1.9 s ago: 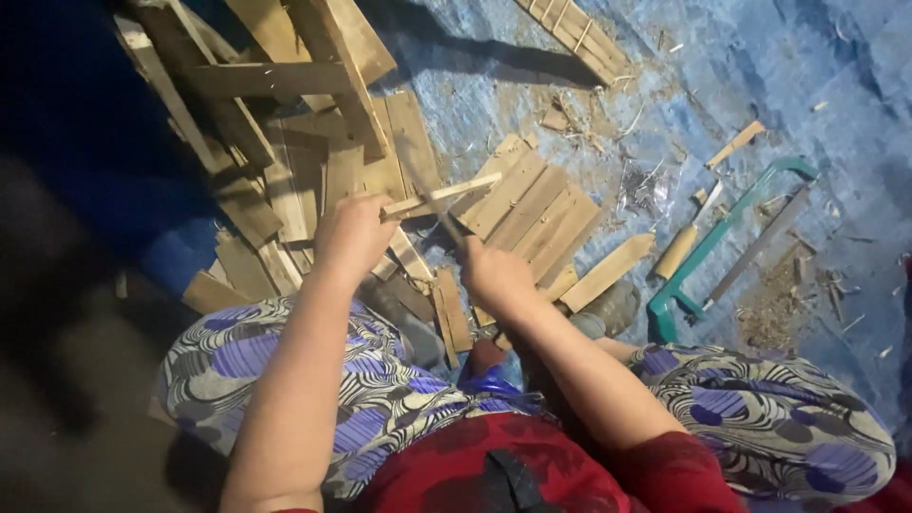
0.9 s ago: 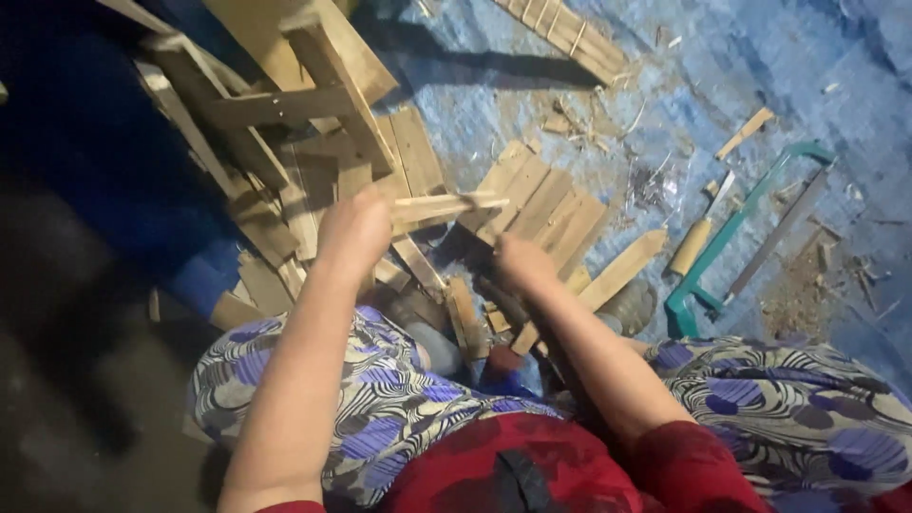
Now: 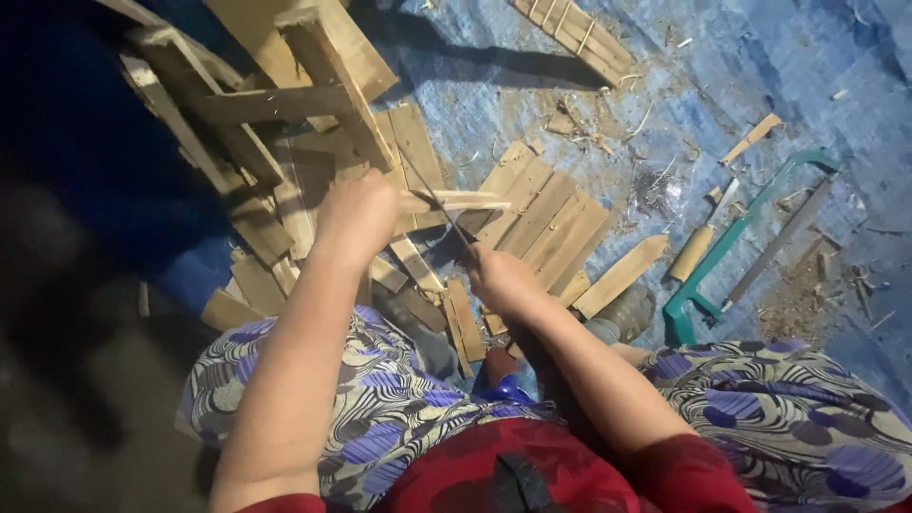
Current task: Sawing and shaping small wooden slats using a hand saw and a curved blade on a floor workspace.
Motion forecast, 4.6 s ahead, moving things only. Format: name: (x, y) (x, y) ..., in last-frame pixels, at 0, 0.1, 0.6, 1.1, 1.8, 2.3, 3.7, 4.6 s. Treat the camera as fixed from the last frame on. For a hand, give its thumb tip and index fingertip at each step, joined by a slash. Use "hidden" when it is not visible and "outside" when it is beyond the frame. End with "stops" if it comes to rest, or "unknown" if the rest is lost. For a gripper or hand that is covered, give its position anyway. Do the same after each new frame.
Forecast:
pale wooden slat: (439, 207) (440, 203) (438, 211) (436, 205) (436, 207) (432, 195) (517, 243) (414, 194)
curved blade with long dark handle: (476, 256) (478, 254) (473, 262) (487, 252) (491, 247) (507, 240) (541, 273) (500, 253)
left hand: (377, 201)/(379, 206) (377, 201)/(379, 204) (384, 197)/(386, 202) (375, 199)/(379, 206) (380, 201)/(381, 202) (376, 204)/(374, 201) (528, 343)/(513, 292) (399, 167)/(372, 172)
right hand: (472, 277)/(472, 261) (474, 278)/(476, 263) (476, 281)/(477, 265) (485, 268)/(484, 257) (488, 256)/(490, 247) (503, 255)/(506, 248) (536, 204)/(513, 236) (492, 258)/(496, 254)

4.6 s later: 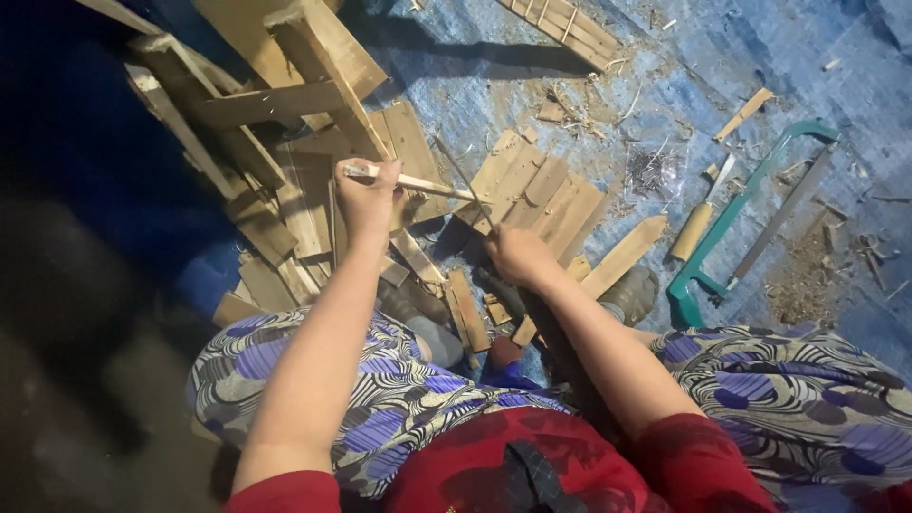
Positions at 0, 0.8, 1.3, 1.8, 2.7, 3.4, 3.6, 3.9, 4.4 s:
pale wooden slat: (410, 184) (400, 182) (408, 182) (402, 184) (400, 200) (408, 182) (402, 178) (406, 178) (400, 186)
curved blade with long dark handle: (499, 239) (499, 243) (513, 236) (497, 242) (499, 256) (477, 240) (509, 231) (499, 234) (506, 243)
left hand: (394, 158)/(368, 164) (376, 156)/(349, 158) (374, 156)/(353, 161) (369, 157)/(351, 161) (368, 164)/(350, 167) (367, 165)/(347, 167) (364, 165)/(345, 167) (358, 158)/(343, 160) (354, 155)/(344, 157)
right hand: (491, 244)/(495, 242) (495, 245)/(498, 245) (508, 241)/(512, 244) (492, 248)/(498, 247) (497, 252)/(502, 253) (481, 249)/(484, 250) (508, 245)/(511, 248) (490, 261)/(496, 252) (510, 244)/(513, 247)

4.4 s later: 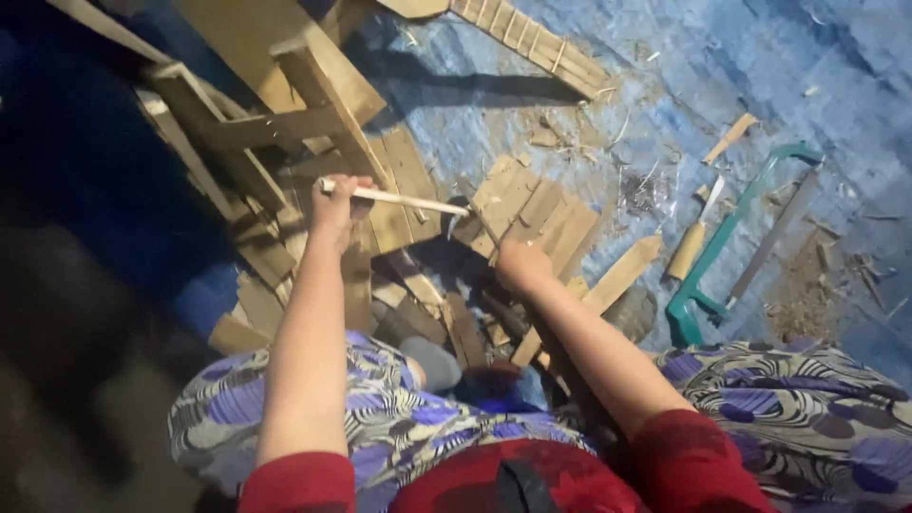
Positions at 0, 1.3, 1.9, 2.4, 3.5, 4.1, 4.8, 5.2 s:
pale wooden slat: (396, 198) (390, 200) (394, 208) (409, 206) (422, 233) (426, 234) (423, 246) (431, 241)
curved blade with long dark handle: (503, 254) (485, 257) (482, 258) (497, 254) (480, 251) (461, 256) (488, 259) (494, 252)
left hand: (350, 168)/(341, 171) (330, 167)/(332, 173) (323, 177)/(321, 196) (381, 193)/(355, 202) (422, 238)/(407, 247) (421, 244)/(409, 241) (424, 241)/(406, 260) (425, 251)/(413, 238)
right hand: (506, 254)/(510, 258) (489, 260)/(490, 267) (481, 271)/(483, 267) (493, 258)/(495, 254) (474, 261)/(479, 261) (458, 269)/(460, 255) (487, 257)/(488, 260) (486, 257)/(488, 260)

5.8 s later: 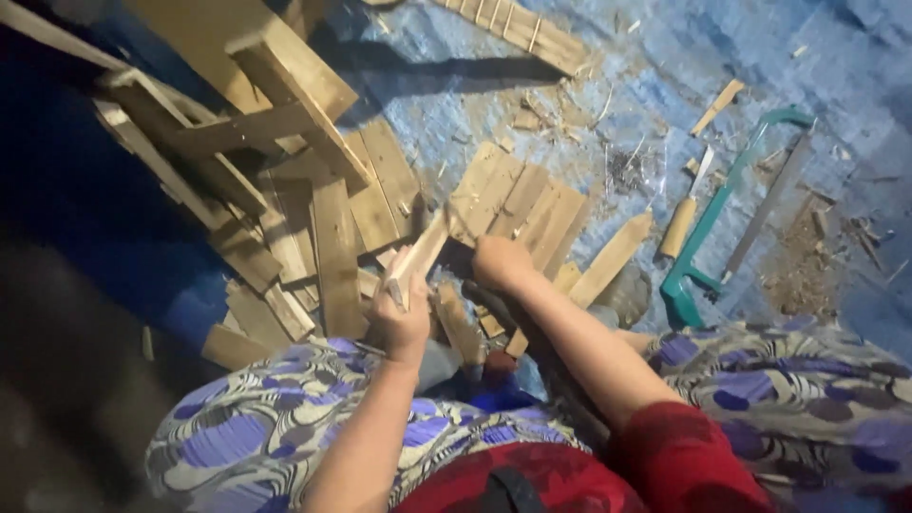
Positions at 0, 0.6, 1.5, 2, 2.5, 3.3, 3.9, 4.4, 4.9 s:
pale wooden slat: (420, 255) (417, 245) (390, 230) (409, 237) (414, 232) (412, 243) (411, 230) stops
curved blade with long dark handle: (482, 251) (488, 242) (496, 233) (486, 247) (475, 244) (488, 248) (495, 237) (493, 240) (497, 234)
left hand: (418, 261)/(405, 243) (417, 262)/(404, 242) (362, 238)/(347, 232) (404, 237)/(399, 244) (404, 245)/(395, 234) (404, 240)/(396, 243) (403, 236)/(394, 241) (407, 241)/(396, 233) (407, 254)/(396, 236)

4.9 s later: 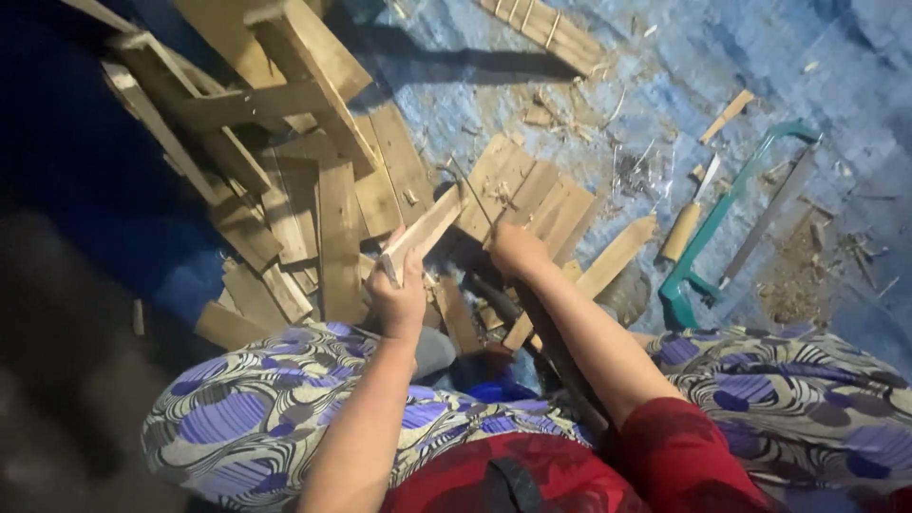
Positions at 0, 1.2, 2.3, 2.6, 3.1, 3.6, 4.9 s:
pale wooden slat: (422, 234) (420, 232) (427, 229) (423, 231) (429, 236) (429, 224) (392, 214)
curved blade with long dark handle: (500, 239) (506, 256) (470, 265) (466, 267) (460, 284) (470, 267) (494, 260)
left hand: (414, 255)/(404, 236) (414, 250)/(407, 232) (434, 250)/(398, 228) (423, 251)/(390, 228) (425, 256)/(395, 228) (425, 250)/(400, 217) (390, 211)/(367, 195)
right hand: (496, 254)/(500, 254) (497, 260)/(502, 256) (471, 278)/(473, 270) (465, 277)/(467, 270) (467, 282)/(468, 275) (473, 279)/(473, 263) (495, 265)/(498, 263)

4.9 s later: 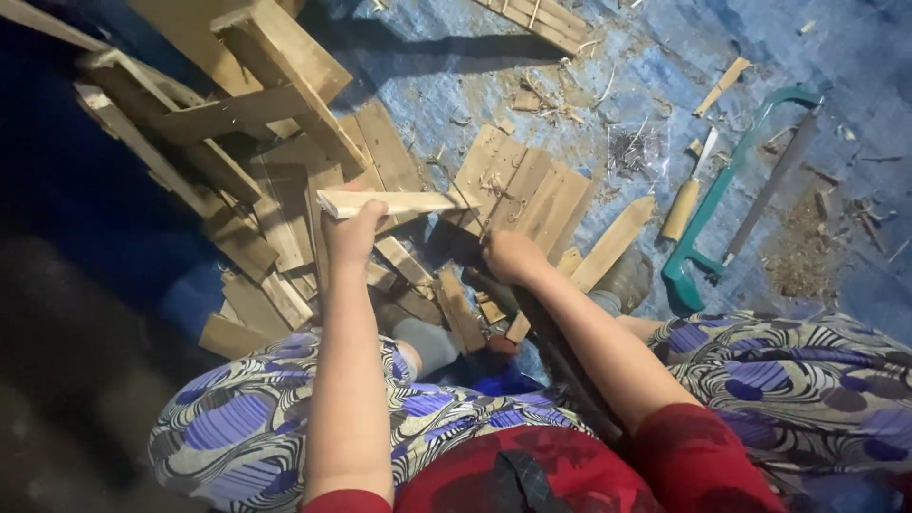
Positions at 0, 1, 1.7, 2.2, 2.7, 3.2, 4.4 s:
pale wooden slat: (388, 204) (384, 186) (321, 294) (569, 224) (519, 208) (480, 232) (444, 289)
curved blade with long dark handle: (493, 245) (603, 308) (506, 353) (645, 246) (657, 182) (534, 263) (555, 271)
left hand: (385, 201)/(362, 186) (352, 192)/(314, 165) (271, 281)/(235, 268) (506, 164)/(547, 167) (521, 280)/(536, 251) (470, 299)/(482, 295) (422, 342)/(446, 329)
right hand: (494, 250)/(498, 248) (588, 319)/(589, 304) (449, 355)/(425, 301) (583, 207)/(605, 214) (661, 85)/(606, 112) (520, 281)/(525, 247) (530, 282)/(546, 269)

